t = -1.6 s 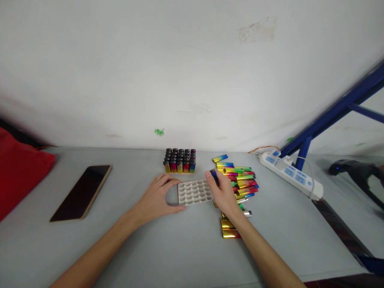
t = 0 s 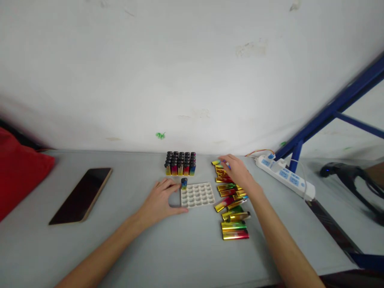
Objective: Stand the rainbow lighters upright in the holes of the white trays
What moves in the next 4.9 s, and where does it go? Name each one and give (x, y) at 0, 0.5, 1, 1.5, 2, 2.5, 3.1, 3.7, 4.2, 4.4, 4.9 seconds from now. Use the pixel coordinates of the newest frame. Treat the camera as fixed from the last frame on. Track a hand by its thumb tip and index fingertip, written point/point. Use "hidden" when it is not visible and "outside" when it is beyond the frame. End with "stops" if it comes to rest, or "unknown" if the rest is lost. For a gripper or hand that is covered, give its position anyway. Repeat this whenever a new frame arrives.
green and gold lighter: (236, 171) (233, 170) (230, 169) (210, 174) (211, 182) (208, 182) (200, 184) (185, 189) (185, 184) stops
silver and gold lighter: (236, 204) (236, 204) (236, 204) (236, 204) (236, 204) (236, 204) (236, 204) (236, 204) (236, 204) (236, 204) (233, 212)
left hand: (187, 211)/(182, 189) (184, 209)/(182, 188) (184, 209)/(182, 188) (186, 204)/(183, 185) stops
right hand: (220, 163)/(214, 161) (233, 166)/(228, 161) (235, 169)/(234, 166) (210, 160)/(205, 168) (200, 178)/(210, 191) (198, 176)/(206, 191) (196, 179)/(196, 189) (181, 193)/(183, 190) (182, 188)/(188, 186) (187, 187)/(193, 187) (246, 205)/(238, 200)

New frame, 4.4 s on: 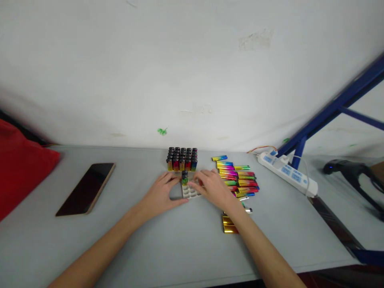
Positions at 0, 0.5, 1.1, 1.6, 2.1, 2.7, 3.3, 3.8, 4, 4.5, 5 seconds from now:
silver and gold lighter: (244, 199) (235, 207) (243, 188) (194, 178) (198, 182) (198, 182) (192, 180) (187, 185) stops
right hand: (189, 182)/(194, 182) (247, 200)/(240, 195) (244, 174)/(240, 174) (195, 167)/(192, 176) (196, 171)/(200, 191) (199, 168)/(194, 185) (190, 180)/(189, 178) (187, 186)/(186, 185) (184, 186)/(189, 187) (231, 167)/(228, 167) (232, 170)/(229, 170)

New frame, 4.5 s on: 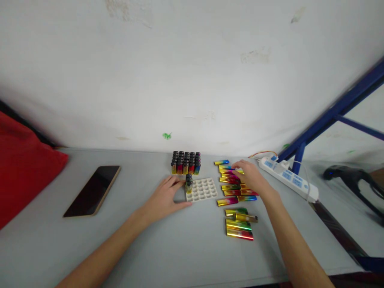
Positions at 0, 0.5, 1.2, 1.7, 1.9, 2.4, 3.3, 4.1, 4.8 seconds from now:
magenta and gold lighter: (228, 171) (229, 173) (231, 165) (203, 181) (204, 185) (201, 184) (191, 193) stops
right hand: (233, 171)/(230, 172) (234, 174)/(232, 175) (234, 157)/(228, 157) (198, 177)/(197, 192) (195, 180)/(202, 198) (195, 183)/(196, 193) (187, 196)/(191, 192) (222, 180)/(221, 181) (230, 168)/(228, 167)

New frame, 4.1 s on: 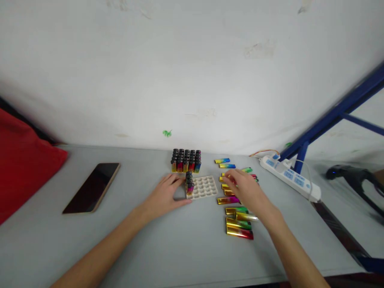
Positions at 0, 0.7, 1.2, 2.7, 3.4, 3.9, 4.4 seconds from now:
blue and gold lighter: (227, 166) (228, 164) (229, 167) (195, 190) (192, 193) stops
right hand: (222, 178)/(222, 179) (230, 167)/(228, 165) (231, 157)/(226, 162) (196, 192)/(194, 189) (213, 189)/(215, 191) (251, 177)/(247, 176) (246, 170)/(248, 168)

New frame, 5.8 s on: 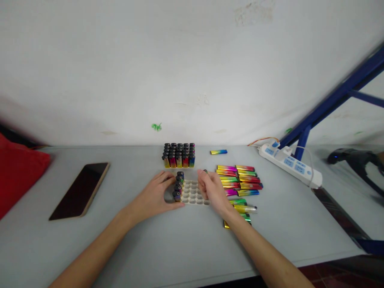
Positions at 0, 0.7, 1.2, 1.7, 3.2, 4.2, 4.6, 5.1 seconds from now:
green and gold lighter: (205, 174) (193, 179) (188, 178) stops
magenta and gold lighter: (226, 168) (226, 168) (226, 168) (226, 168) (221, 160) (203, 176) (199, 181) (189, 182)
right hand: (195, 168)/(204, 186) (191, 173)/(196, 183) (186, 178)/(189, 180) (218, 175)/(215, 172) (221, 146)/(218, 155) (193, 171)/(202, 185) (194, 176)/(200, 186) (187, 186)/(190, 185)

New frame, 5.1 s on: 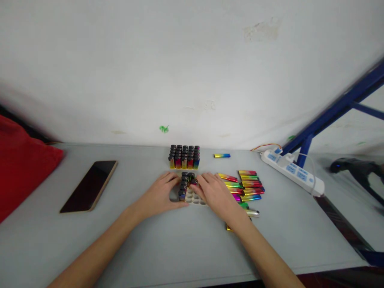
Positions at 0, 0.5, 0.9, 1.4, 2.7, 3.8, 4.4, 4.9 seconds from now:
red and gold lighter: (227, 178) (226, 177) (226, 170) (218, 176) (203, 185) (191, 185) stops
silver and gold lighter: (251, 213) (251, 213) (251, 213) (251, 213) (251, 213) (251, 213) (257, 216) (244, 196)
right hand: (191, 186)/(194, 186) (229, 176)/(228, 175) (226, 170)/(227, 169) (221, 161)/(215, 169) (197, 183)/(203, 192) (247, 200)/(242, 200) (256, 215)/(256, 212) (237, 174)/(230, 175)

